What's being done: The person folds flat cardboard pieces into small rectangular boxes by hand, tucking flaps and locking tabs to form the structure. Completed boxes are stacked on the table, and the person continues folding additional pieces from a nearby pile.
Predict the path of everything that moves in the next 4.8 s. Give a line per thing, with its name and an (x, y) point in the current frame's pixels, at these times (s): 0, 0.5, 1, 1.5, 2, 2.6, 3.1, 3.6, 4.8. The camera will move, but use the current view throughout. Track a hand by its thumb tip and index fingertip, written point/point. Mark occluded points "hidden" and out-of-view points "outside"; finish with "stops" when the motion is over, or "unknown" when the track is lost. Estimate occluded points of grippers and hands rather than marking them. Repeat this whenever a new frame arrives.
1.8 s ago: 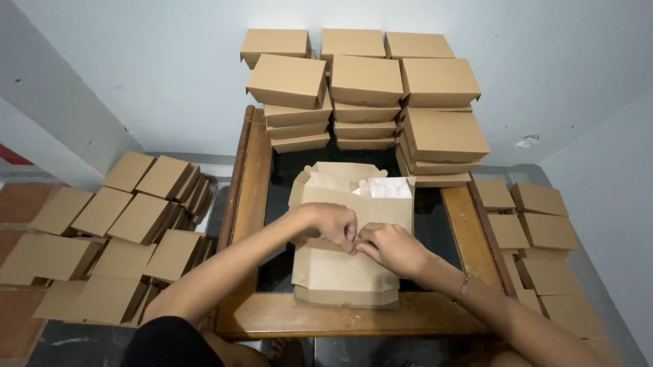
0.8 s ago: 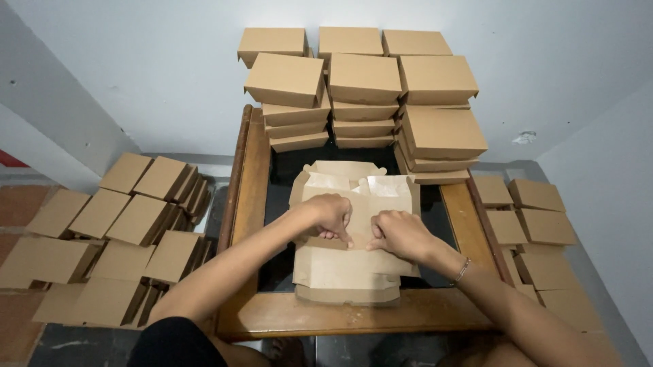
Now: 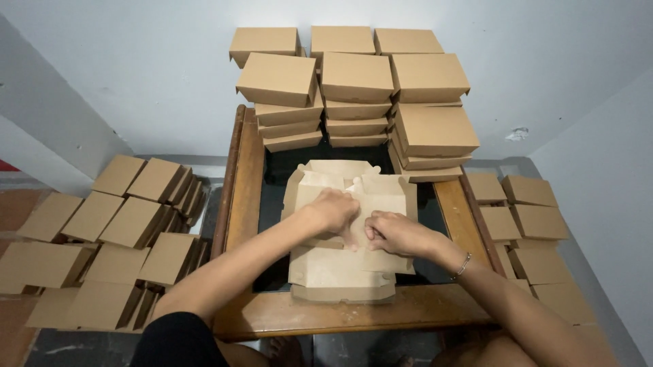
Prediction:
brown cardboard box blank: (352, 210) (348, 208) (325, 208) (327, 204) (327, 207) (325, 207) (327, 205) (327, 204) (292, 214)
left hand: (350, 244)/(348, 222) (356, 244)/(354, 238) (334, 244)/(336, 234) (352, 234)/(346, 235) (349, 234)/(338, 219) (346, 242)/(337, 220) (342, 242)/(333, 216) (348, 243)/(338, 216) (367, 218)/(353, 236)
right hand: (371, 251)/(374, 241) (374, 273)/(373, 240) (368, 265)/(365, 236) (374, 234)/(371, 233) (375, 243)/(381, 218) (372, 245)/(383, 224) (376, 244)/(382, 222) (359, 245)/(372, 222) (356, 247)/(365, 247)

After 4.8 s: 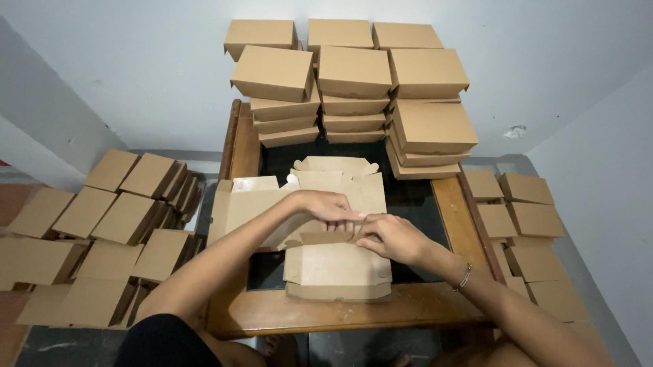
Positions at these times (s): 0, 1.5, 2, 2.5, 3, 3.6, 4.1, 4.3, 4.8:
brown cardboard box blank: (290, 212) (285, 212) (290, 209) (331, 205) (412, 211) (399, 225) (390, 226) stops
left hand: (365, 217)/(351, 234) (358, 235)/(349, 229) (334, 229)/(331, 224) (390, 187)/(390, 192) (389, 169)/(378, 105) (357, 202)/(358, 203) (312, 217)/(321, 177) (321, 280)/(325, 253) (331, 246)/(331, 246)
right hand: (354, 245)/(363, 245) (376, 242)/(389, 239) (385, 242)/(395, 237) (350, 235)/(382, 171) (426, 178)/(431, 176) (403, 210)/(404, 192) (348, 260)/(344, 247) (343, 261)/(338, 248) (343, 257)/(340, 248)

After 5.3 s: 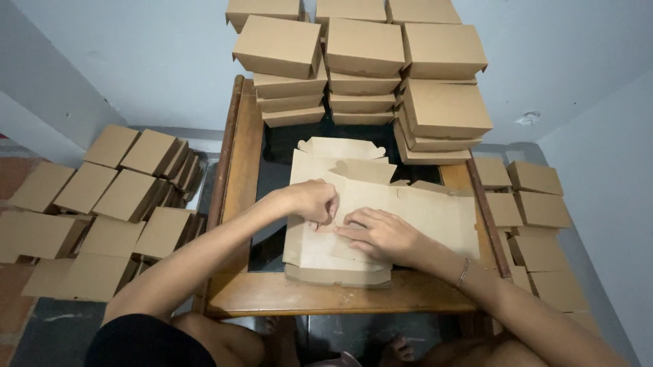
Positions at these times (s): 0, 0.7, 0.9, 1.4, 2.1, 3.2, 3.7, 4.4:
brown cardboard box blank: (394, 214) (394, 214) (394, 213) (395, 213) (397, 212) (385, 204) (387, 203) (391, 207)
left hand: (322, 221)/(328, 222) (324, 220)/(325, 208) (325, 219)/(324, 208) (329, 219)/(323, 202) (342, 191)/(333, 162) (318, 186)/(312, 186) (340, 235)/(336, 220) (341, 225)/(325, 210)
right hand: (351, 246)/(343, 233) (347, 245)/(345, 237) (338, 250)/(340, 240) (349, 248)/(344, 237) (365, 262)/(358, 231) (355, 249)/(344, 238) (355, 226)/(352, 219) (348, 262)/(346, 240)

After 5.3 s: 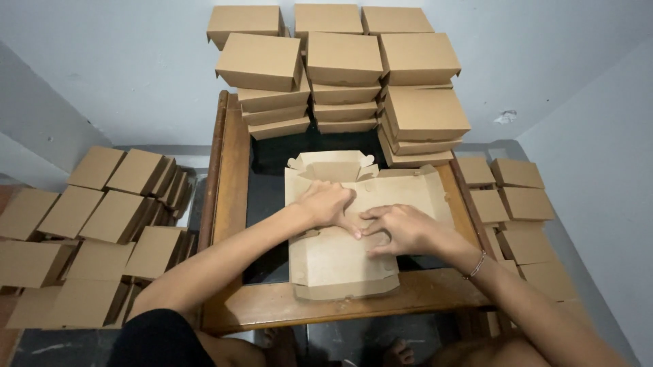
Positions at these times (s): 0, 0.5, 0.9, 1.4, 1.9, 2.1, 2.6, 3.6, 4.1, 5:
brown cardboard box blank: (373, 202) (368, 201) (340, 206) (342, 207) (344, 210) (344, 209) (342, 204) (308, 198) (313, 195) (307, 187)
left hand: (359, 241)/(342, 210) (335, 238)/(331, 216) (316, 235)/(318, 225) (341, 229)/(329, 222) (348, 243)/(331, 220) (350, 242)/(337, 218) (341, 239)/(340, 225) (341, 239)/(337, 234) (346, 236)/(340, 231) (331, 216)/(332, 213)
right hand: (369, 256)/(362, 234) (374, 254)/(364, 237) (350, 238)/(353, 240) (348, 245)/(360, 232) (348, 252)/(362, 241) (354, 252)/(364, 238) (364, 269)/(366, 239) unknown

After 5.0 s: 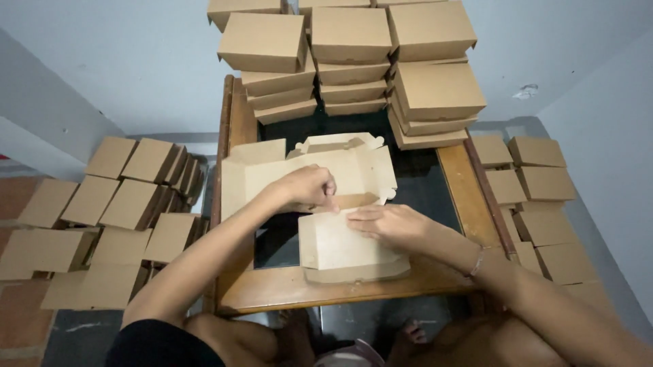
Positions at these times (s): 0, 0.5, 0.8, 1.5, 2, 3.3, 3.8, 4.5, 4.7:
brown cardboard box blank: (308, 179) (313, 183) (308, 183) (302, 186) (304, 188) (297, 195) (299, 193) (323, 203) (339, 167)
left hand: (333, 208)/(335, 205) (332, 213)/(326, 194) (326, 205)/(320, 187) (326, 212)/(316, 193) (348, 224)/(334, 197) (338, 241)/(335, 229) (281, 243)/(282, 215) (326, 149)/(316, 163) (345, 131)/(349, 130)
right hand: (361, 234)/(352, 224) (362, 232)/(354, 214) (339, 245)/(324, 220) (331, 257)/(317, 229) (361, 225)/(367, 227) (358, 233)/(362, 217) (370, 226)/(369, 216) (391, 165)/(395, 137) (376, 181)/(379, 154)

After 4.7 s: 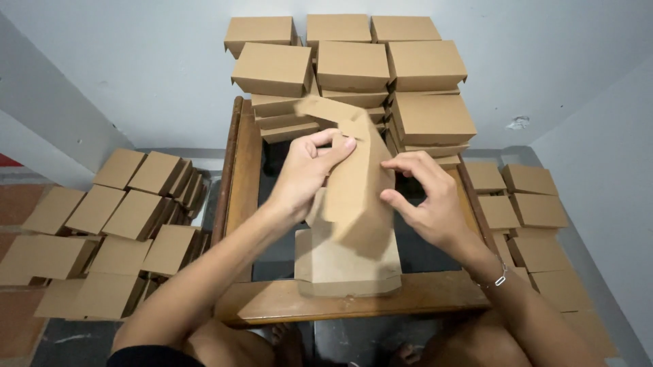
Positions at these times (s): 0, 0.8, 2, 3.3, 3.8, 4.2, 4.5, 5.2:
brown cardboard box blank: (349, 173) (319, 160) (327, 168) (327, 169) (328, 167) (324, 172) (323, 157) (360, 244)
left hand: (356, 141)/(358, 141) (350, 160)/(350, 160) (363, 173)/(359, 174) (361, 170)/(355, 173) (362, 169)/(365, 179) (362, 170)/(367, 177) (365, 183)/(363, 200) (346, 206)/(372, 201)
right hand: (382, 188)/(385, 164) (372, 182)/(380, 148) (370, 177)/(377, 164) (383, 163)/(387, 166) (371, 179)/(386, 182) (374, 173)/(384, 184) (370, 181)/(378, 186) (379, 171)/(370, 156)

